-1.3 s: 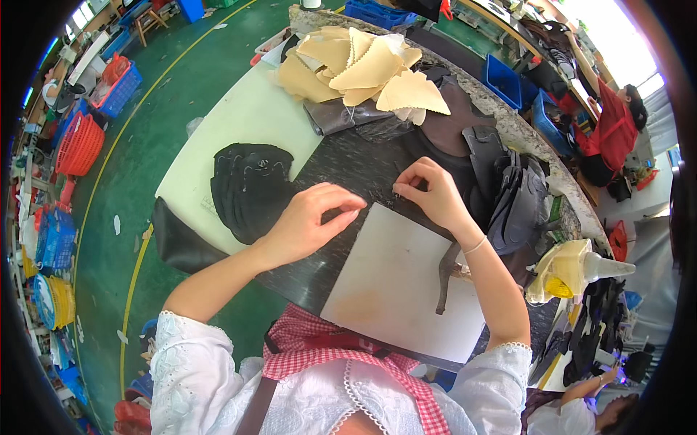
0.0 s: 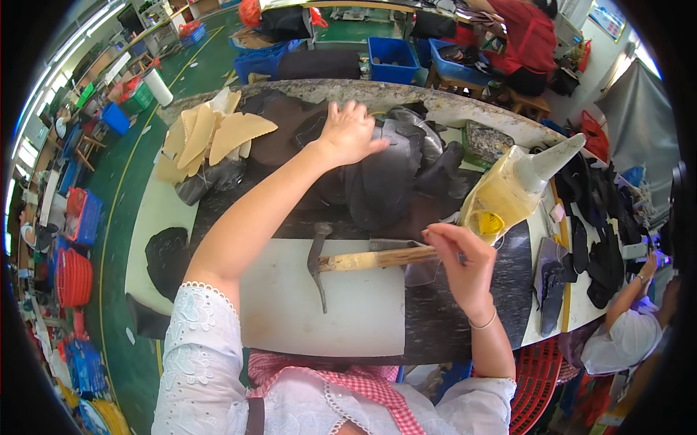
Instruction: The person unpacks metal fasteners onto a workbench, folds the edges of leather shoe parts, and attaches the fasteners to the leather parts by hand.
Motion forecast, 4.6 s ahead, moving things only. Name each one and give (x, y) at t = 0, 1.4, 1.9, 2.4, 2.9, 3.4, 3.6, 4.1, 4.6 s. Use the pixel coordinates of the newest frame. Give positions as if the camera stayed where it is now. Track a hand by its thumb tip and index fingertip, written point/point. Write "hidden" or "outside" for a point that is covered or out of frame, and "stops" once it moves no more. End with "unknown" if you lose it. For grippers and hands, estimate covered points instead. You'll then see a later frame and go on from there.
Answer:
black leather shoe piece: (381, 177) (315, 296) (314, 309) (266, 325) (173, 262) stops
black leather shoe piece: hidden (382, 179) (382, 179) (382, 179) (382, 179) (382, 179) (382, 179) (382, 179) (374, 223)
small metal fastener: (426, 232) (315, 267) (306, 309) hidden hidden hidden hidden hidden hidden
small metal fastener: hidden hidden hidden hidden hidden (311, 269) (338, 270) (364, 258) (393, 244)
left hand: (374, 139)/(365, 129) (304, 269)/(305, 254) (297, 315)/(288, 310) (240, 326)/(229, 320) (240, 271)/(245, 267) (303, 276)/(316, 270) (331, 275)/(344, 268) (402, 247)/(411, 242) (370, 212)/(367, 184)
right hand: (434, 241)/(434, 226) (317, 280)/(325, 234) (317, 321)/(310, 288) (251, 323)/(237, 302) (275, 234)/(275, 232) (321, 284)/(315, 267) (348, 289)/(342, 274) (422, 264)/(424, 252) (394, 257)/(397, 242)

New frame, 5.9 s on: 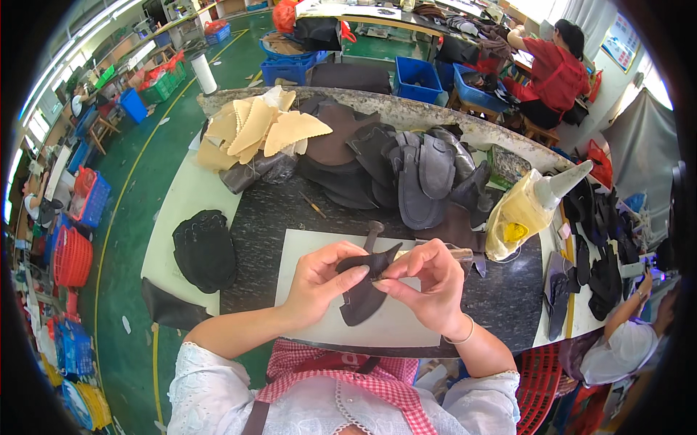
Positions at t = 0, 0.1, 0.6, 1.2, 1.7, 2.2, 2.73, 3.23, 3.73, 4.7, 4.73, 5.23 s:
black leather shoe piece: (365, 284) (366, 284) (367, 290) (376, 289) (378, 284) (380, 307) (329, 311) (206, 247) stops
black leather shoe piece: (436, 169) (436, 169) (436, 169) (436, 169) (436, 169) (436, 169) (436, 169) (436, 169) (436, 169) (441, 208) (435, 221) (366, 265)
small metal fastener: hidden hidden hidden hidden hidden hidden hidden (292, 218) (338, 250) (466, 240) (458, 238) (378, 264)
left hand: (361, 274)/(369, 260) (363, 277)/(368, 262) (366, 285)/(373, 269) (368, 279)/(374, 264) (370, 288)/(377, 272) (361, 311)/(358, 304) (299, 315)/(294, 303) (256, 248)/(257, 232) (334, 257)/(349, 253) (438, 188)/(431, 162) (435, 198)/(428, 171) (363, 261)/(371, 244)
right hand: (381, 285)/(412, 268) (381, 287)/(413, 270) (389, 291)/(408, 268) (382, 291)/(392, 260) (387, 290)/(393, 265) (373, 310)/(377, 288) (312, 309)/(303, 283) (299, 222)/(297, 216) (354, 267)/(343, 247) (470, 246)/(477, 232) (461, 246)/(467, 231) (384, 271)/(399, 256)

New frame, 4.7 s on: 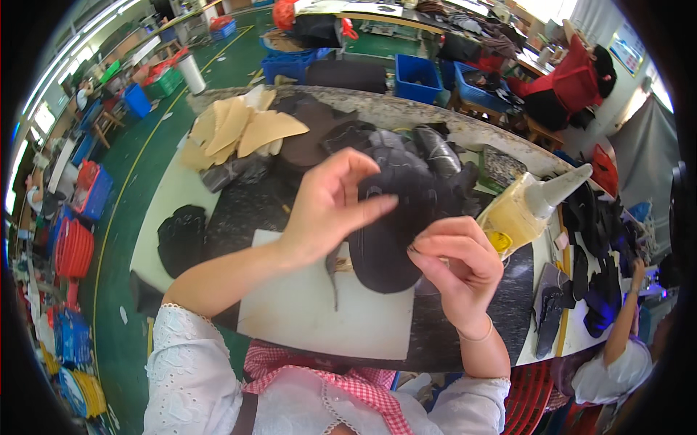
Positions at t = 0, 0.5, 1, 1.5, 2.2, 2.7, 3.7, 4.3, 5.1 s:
black leather shoe piece: (392, 228) (310, 273) (314, 284) (295, 323) (188, 245) stops
black leather shoe piece: hidden (395, 185) (395, 185) (395, 185) (395, 185) (395, 185) (401, 191) (388, 244) (321, 271)
small metal fastener: (413, 249) (321, 274) (310, 280) hidden hidden hidden hidden hidden hidden
small metal fastener: hidden hidden hidden hidden hidden (283, 234) hidden (391, 247) (332, 276)
left hand: (391, 203)/(383, 172) (304, 269)/(315, 252) (300, 285)/(304, 269) (279, 316)/(277, 307) (213, 248)/(211, 229) (276, 245)/(293, 235) (406, 195)/(410, 181) (376, 230)/(383, 202) (320, 270)/(328, 254)
right hand: (417, 258)/(422, 242) (328, 281)/(342, 266) (316, 286)/(328, 254) (290, 317)/(287, 291) (267, 221)/(268, 214) (289, 240)/(283, 226) (439, 242)/(440, 227) (390, 256)/(401, 243) (339, 279)/(364, 270)

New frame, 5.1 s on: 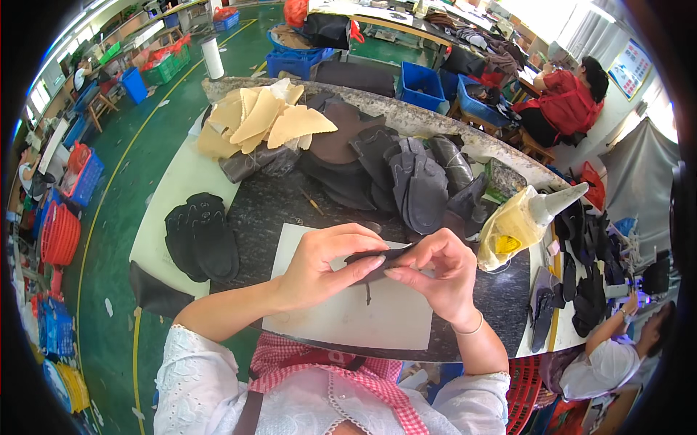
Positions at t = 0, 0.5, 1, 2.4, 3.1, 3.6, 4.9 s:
black leather shoe piece: (378, 263) (381, 273) (350, 279) (211, 222) stops
black leather shoe piece: (423, 190) (423, 190) (423, 190) (423, 190) (423, 190) (419, 191) (340, 281)
small metal fastener: (386, 268) (375, 262) (359, 265) hidden hidden hidden hidden
left hand: (375, 262)/(384, 247) (363, 271)/(374, 255) (348, 266)/(354, 252) (259, 245)/(260, 227) (390, 287)/(396, 288) (417, 166)/(419, 152) (327, 295)/(334, 280)
right hand: (392, 271)/(416, 262) (377, 273)/(395, 244) (366, 280)/(372, 248) (302, 215)/(301, 211) (394, 299)/(398, 282) (466, 257)/(474, 249) (349, 299)/(362, 287)

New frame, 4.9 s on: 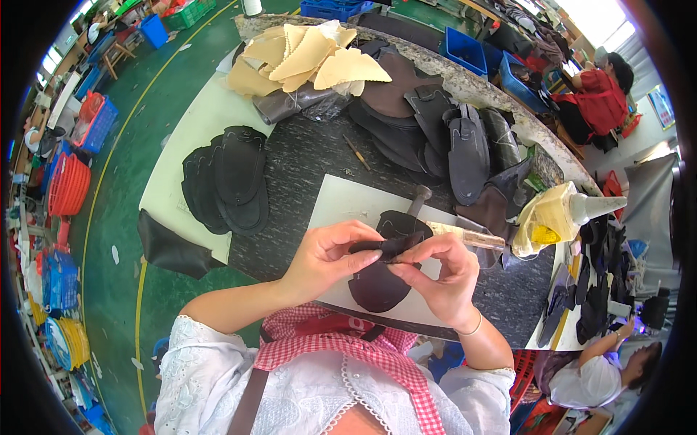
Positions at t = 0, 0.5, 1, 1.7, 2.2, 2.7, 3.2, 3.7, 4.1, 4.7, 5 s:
black leather shoe piece: (386, 247) (383, 263) (367, 295) (247, 174) stops
black leather shoe piece: (381, 281) (381, 281) (381, 281) (381, 281) (381, 281) (381, 281) (381, 281) (387, 266) (386, 272) (379, 275) (381, 275)
left hand: (372, 262)/(382, 246) (373, 266)/(383, 252) (365, 279)/(375, 270) (235, 171)/(222, 145) (357, 231)/(367, 221) (395, 257)/(409, 252) (430, 288)/(435, 289) (391, 246)/(399, 213) (388, 256)/(397, 238) (377, 263)/(387, 251) (376, 263)/(388, 252)
right hand: (395, 269)/(413, 258) (398, 255)/(415, 230) (379, 282)/(385, 261) (355, 173)/(351, 166) (372, 230)/(366, 216) (407, 259)/(411, 247) (428, 303)/(434, 287) (423, 296)/(440, 283) (397, 279)/(408, 261) (392, 278)/(410, 271) (392, 277)/(412, 271)

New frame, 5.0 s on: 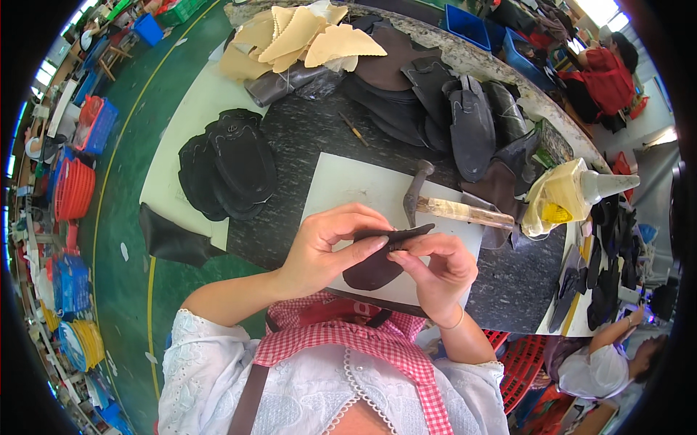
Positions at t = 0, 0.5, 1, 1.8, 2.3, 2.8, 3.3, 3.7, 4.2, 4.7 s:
black leather shoe piece: (380, 257) (384, 271) (375, 275) (235, 168) stops
black leather shoe piece: (470, 129) (470, 129) (470, 129) (470, 129) (470, 129) (470, 129) (470, 129) (476, 130) (450, 199) (437, 206)
left hand: (375, 244)/(387, 231) (376, 259)/(387, 243) (375, 266)/(381, 249) (221, 156)/(211, 132) (321, 185)/(336, 178) (437, 227)/(447, 230) (484, 192)/(485, 195) (472, 128)/(475, 101) (450, 190)/(458, 172) (435, 204)/(447, 185)
right hand: (393, 259)/(413, 252) (390, 264)/(413, 242) (387, 270)/(400, 251) (334, 141)/(337, 136) (333, 175)/(335, 162) (449, 246)/(456, 224) (492, 222)/(503, 200) (506, 194)/(514, 178) (469, 203)/(488, 191) (453, 205)/(475, 171)

